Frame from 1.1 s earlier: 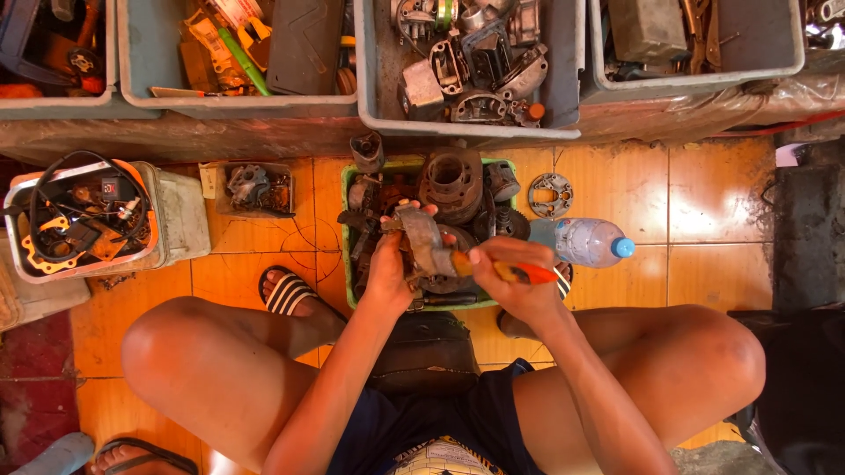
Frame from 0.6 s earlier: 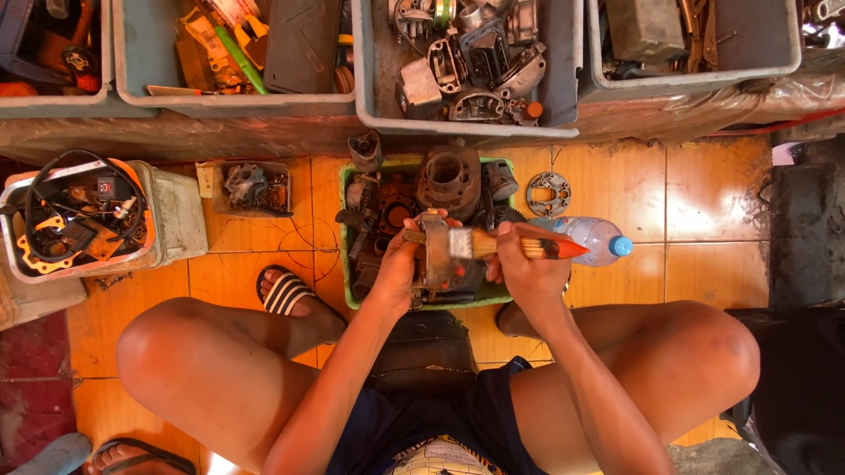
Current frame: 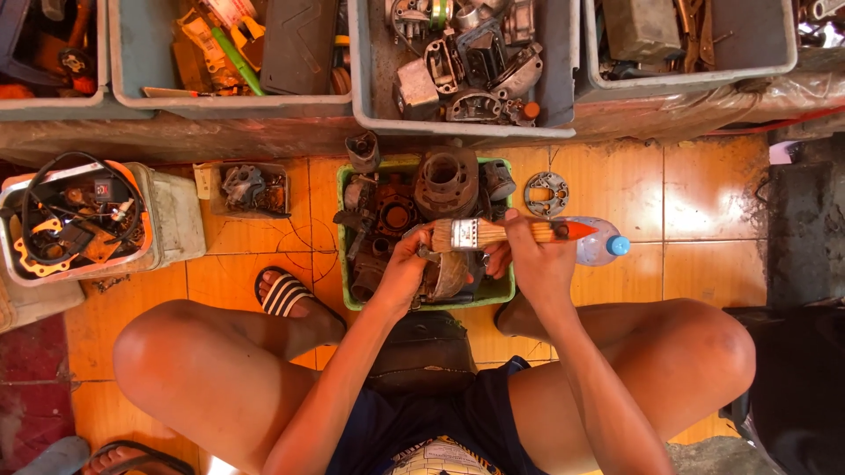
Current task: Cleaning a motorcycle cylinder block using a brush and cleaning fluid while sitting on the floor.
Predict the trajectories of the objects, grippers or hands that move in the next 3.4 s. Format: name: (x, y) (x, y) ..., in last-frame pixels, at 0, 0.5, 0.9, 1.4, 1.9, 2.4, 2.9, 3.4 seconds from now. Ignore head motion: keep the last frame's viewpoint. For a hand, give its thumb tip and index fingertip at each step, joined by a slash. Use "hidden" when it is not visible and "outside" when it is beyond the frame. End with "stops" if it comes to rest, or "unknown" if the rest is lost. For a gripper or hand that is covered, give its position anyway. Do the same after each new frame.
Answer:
paintbrush with red-tipped wooden handle: (512, 234) (510, 236) (506, 244) (521, 230) (517, 237) (505, 251) (497, 248) (503, 250)
small grimy metal engine part: (446, 269) (448, 270) (438, 265) (436, 267) (430, 274) stops
left hand: (438, 231)/(445, 254) (439, 223)/(447, 216) (442, 245)/(437, 221) (426, 229)/(434, 230) (438, 233)/(444, 231) (422, 226)/(435, 226) (411, 231)/(416, 221) (415, 230)/(432, 221)
right hand: (511, 216)/(493, 248) (505, 220)/(491, 252) (484, 227)/(470, 242) (516, 211)/(492, 213) (506, 217)/(482, 220) (487, 229)/(466, 238) (484, 225)/(464, 241) (492, 229)/(470, 241)

